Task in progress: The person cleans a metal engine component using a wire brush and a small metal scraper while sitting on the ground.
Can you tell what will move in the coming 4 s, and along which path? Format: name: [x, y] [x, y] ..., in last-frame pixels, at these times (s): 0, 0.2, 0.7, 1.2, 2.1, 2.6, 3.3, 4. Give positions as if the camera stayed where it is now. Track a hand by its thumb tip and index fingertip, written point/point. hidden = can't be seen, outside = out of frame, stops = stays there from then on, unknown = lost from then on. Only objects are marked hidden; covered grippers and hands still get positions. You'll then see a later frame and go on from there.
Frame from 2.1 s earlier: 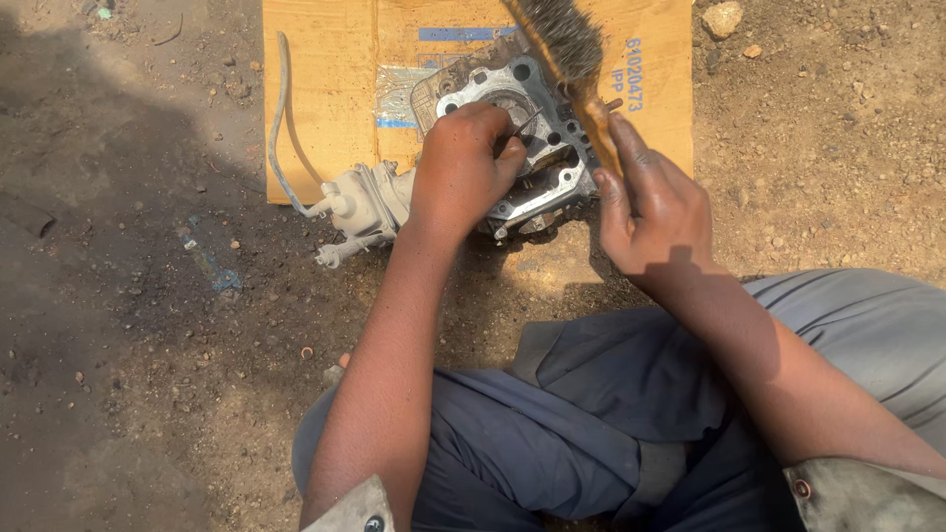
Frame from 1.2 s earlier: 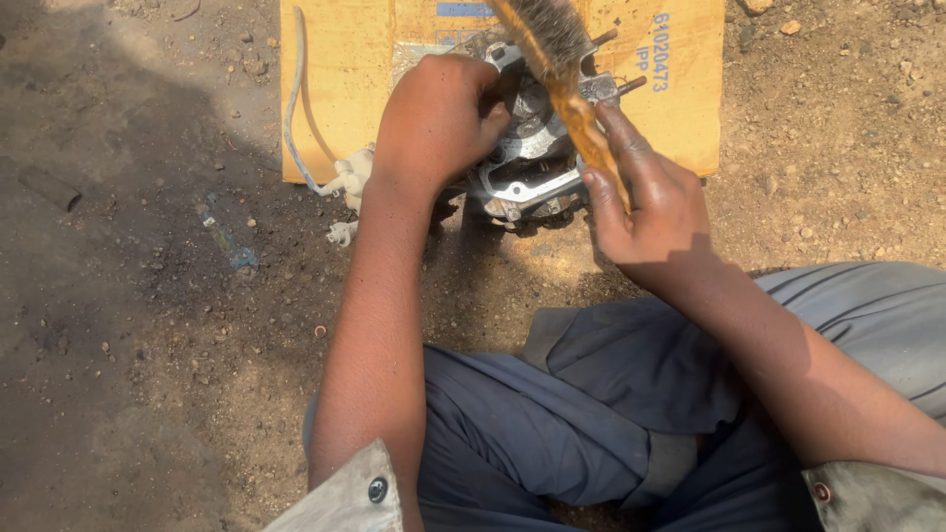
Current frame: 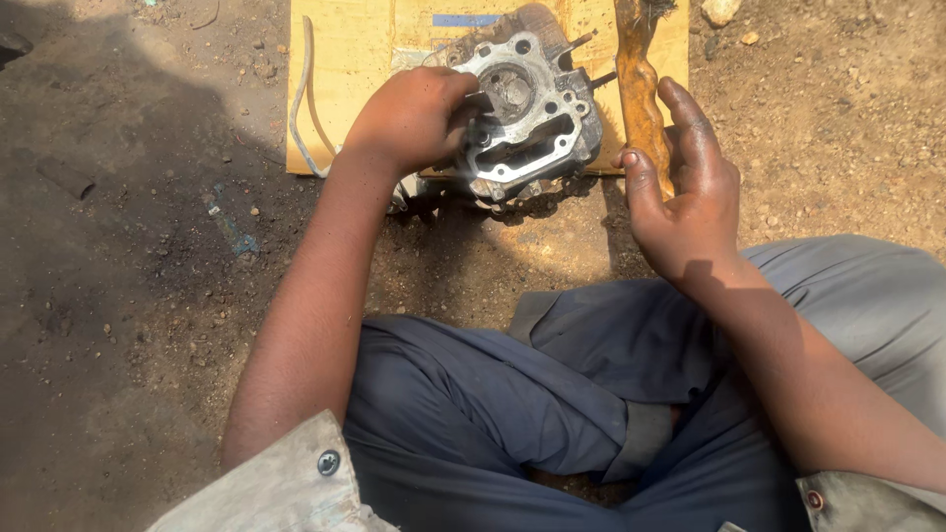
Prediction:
wooden-handled wire brush: [636, 62] [592, 85] [594, 89] [592, 93] [462, 206] [461, 218] [461, 221] [518, 131]
left hand: [459, 123]/[462, 106] [472, 124]/[474, 85] [472, 102]/[474, 84] [453, 105]/[469, 91] [472, 115]/[490, 104] [479, 109]/[490, 96] [490, 100]/[485, 100] [497, 103]/[487, 101]
right hand: [631, 154]/[666, 89] [604, 173]/[630, 97] [606, 170]/[629, 104] [605, 173]/[627, 109] [559, 263]/[518, 225] [559, 265]/[520, 232] [556, 256]/[525, 220] [591, 207]/[556, 153]

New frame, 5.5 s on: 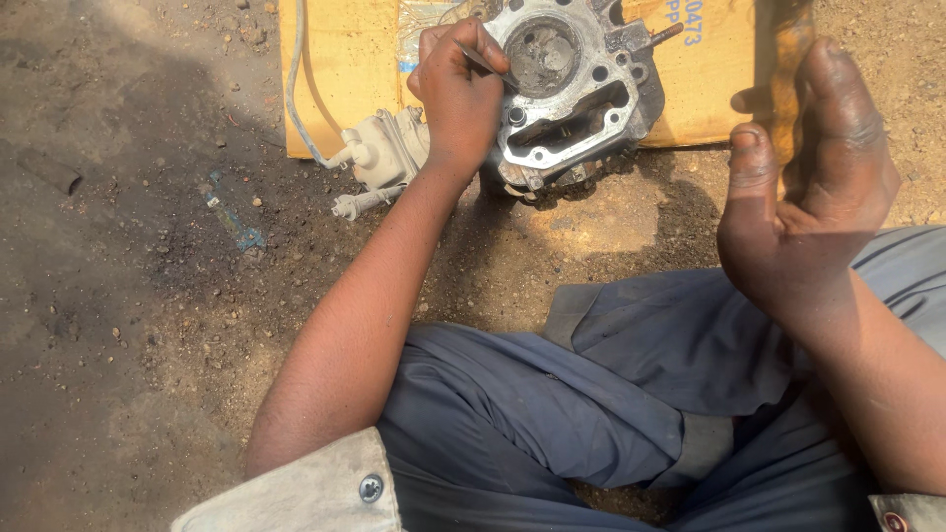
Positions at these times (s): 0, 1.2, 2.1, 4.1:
wooden-handled wire brush: [788, 30] [671, 79] [527, 115] hidden
left hand: [488, 62]/[496, 66] [504, 66]/[505, 79] [522, 84]/[499, 31] [506, 66]/[506, 79]
right hand: [755, 129]/[817, 66] [682, 162]/[700, 112] [621, 209]/[588, 157] unknown

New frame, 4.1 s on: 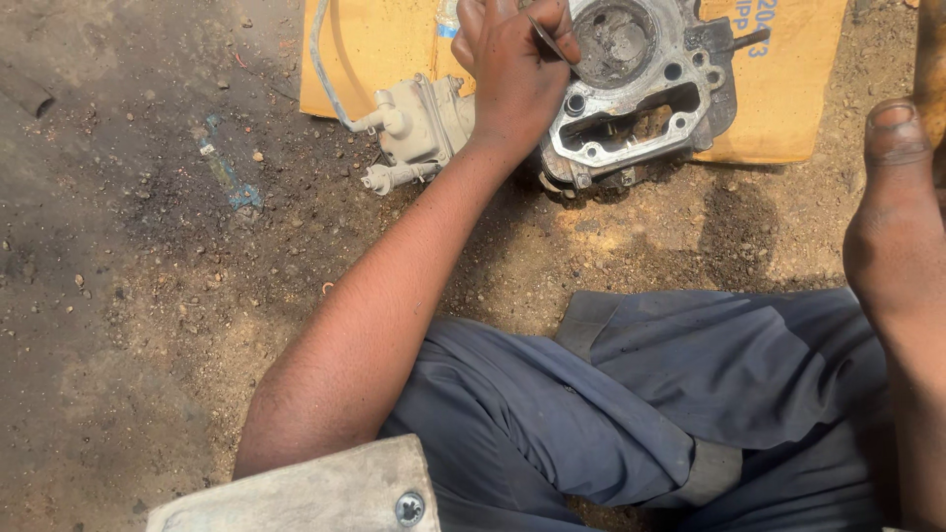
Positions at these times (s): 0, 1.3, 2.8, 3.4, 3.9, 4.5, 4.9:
wooden-handled wire brush: hidden [601, 90] outside [640, 103] [766, 29] [745, 25] [800, 35]
small flat metal scraper: [551, 43] hidden [450, 13] [482, 2] [489, 2] outside hidden
left hand: [559, 47]/[559, 61] [564, 84]/[547, 38] [461, 28]/[472, 38] [496, 28]/[495, 35] [495, 26]/[496, 25] [531, 15]/outside outside

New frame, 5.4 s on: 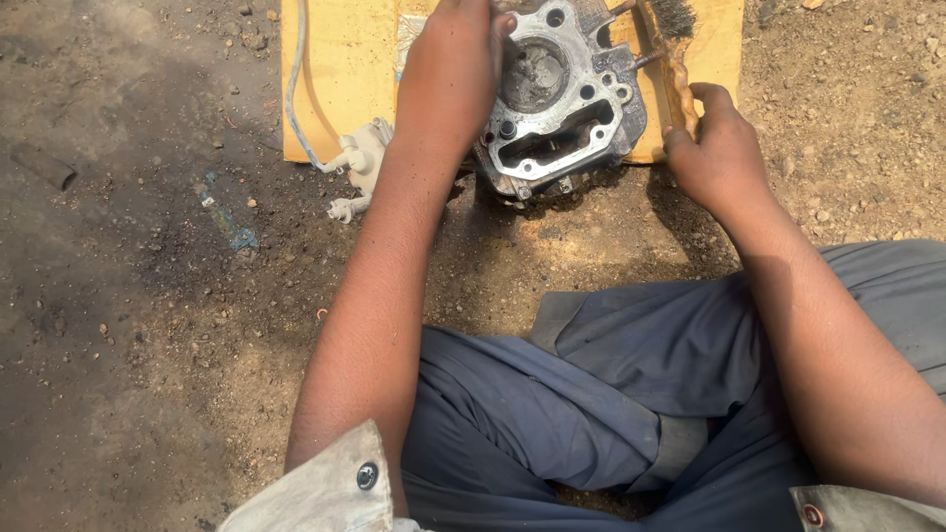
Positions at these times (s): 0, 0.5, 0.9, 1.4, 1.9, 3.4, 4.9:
wooden-handled wire brush: [673, 62] [651, 73] [646, 78] [648, 78] [670, 36] [650, 12] [654, 20]
small flat metal scraper: hidden hidden [484, 1] [487, 17] [514, 48] [491, 8] outside
left hand: [506, 24]/[489, 18] [506, 37]/[511, 21] [512, 13]/[490, 20] [509, 18]/[489, 27] [525, 40]/[503, 43] [512, 14]/[490, 31] outside/[516, 5]
right hand: [672, 132]/[699, 92] [657, 136]/[682, 96] [651, 136]/[672, 100] [654, 133]/[679, 93] [673, 103]/[711, 46] [652, 131]/[673, 65] [655, 121]/[673, 66]

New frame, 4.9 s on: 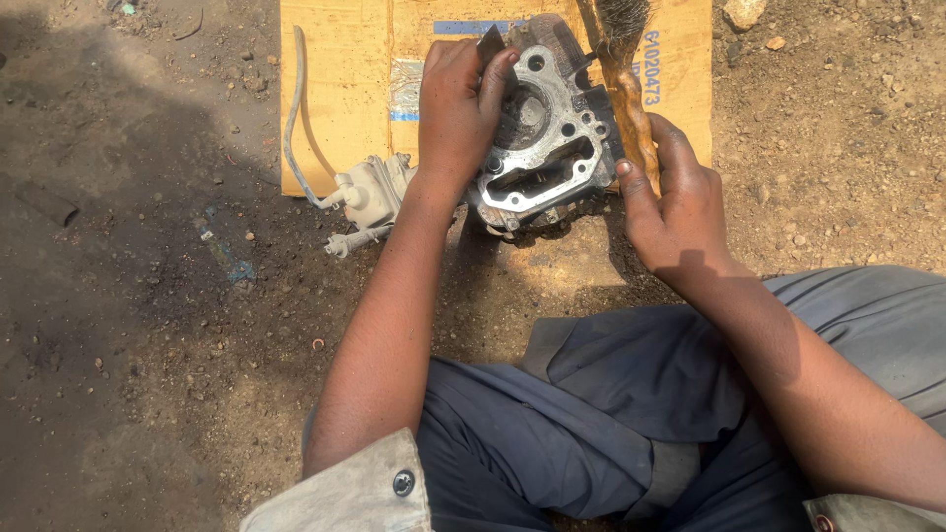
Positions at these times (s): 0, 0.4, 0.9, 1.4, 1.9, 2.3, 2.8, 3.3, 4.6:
wooden-handled wire brush: [622, 77] [628, 68] [525, 15] outside outside outside [738, 35] [718, 53] [731, 53]
small flat metal scraper: [489, 49] [463, 58] [481, 35] [513, 23] [525, 17] [504, 38] [489, 45] outside outside
left hand: [512, 55]/[499, 60] [473, 45]/[465, 87] [486, 44]/[482, 75] [504, 36]/[502, 80] [511, 36]/[507, 71] [504, 45]/[498, 87] [493, 46]/[485, 83] [398, 11]/[391, 20] [547, 107]/[543, 74]
right hand: [628, 165]/[641, 116] [627, 163]/[642, 113] [579, 88]/[554, 4] [601, 2]/outside [618, 14]/outside [710, 44]/outside [730, 103]/[760, 73] [687, 123]/[725, 79] [728, 111]/[724, 83]

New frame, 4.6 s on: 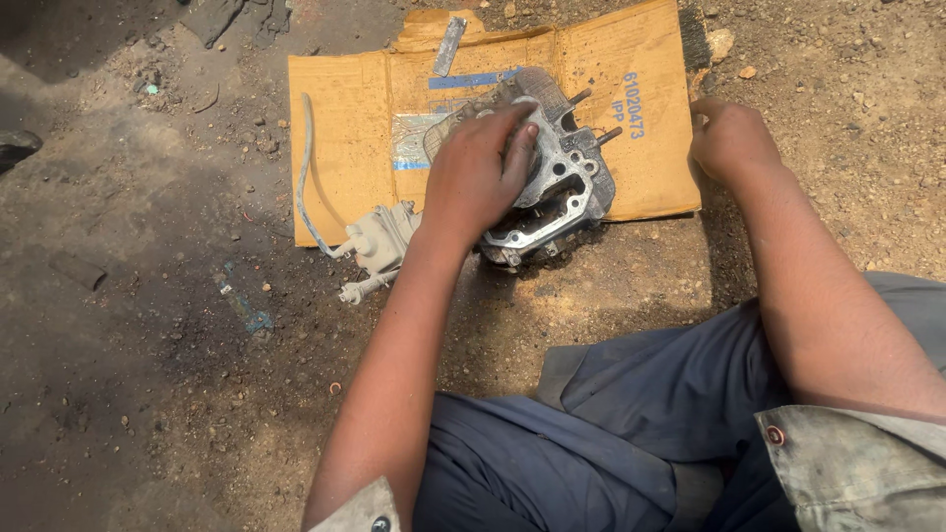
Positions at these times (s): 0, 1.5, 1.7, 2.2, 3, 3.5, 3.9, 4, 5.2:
wooden-handled wire brush: [698, 86] [616, 198] [569, 119] [594, 176] [710, 143] [693, 169] [693, 163] [693, 168] [701, 175]
small flat metal scraper: [448, 46] [448, 46] [448, 46] [448, 46] [448, 46] [448, 46] [457, 86] [459, 90] [528, 103]
metal engine cylinder head with carburetor and hose: [526, 177] [501, 174] [515, 167] [515, 171] [513, 192] stops
left hand: [535, 143]/[529, 115] [570, 234]/[518, 162] [574, 234]/[524, 170] [571, 234]/[521, 168] [483, 137]/[469, 144] [443, 73]/[434, 57] [447, 76]/[429, 59] [444, 75]/[429, 59] [534, 116]/[516, 116]
right hand: [702, 137]/[696, 112] [642, 237]/[607, 174] [610, 193]/[582, 126] [651, 241]/[597, 170] [691, 179]/[733, 139] [675, 205]/[715, 186] [684, 204]/[716, 191] [685, 203]/[716, 191] [690, 227]/[730, 166]

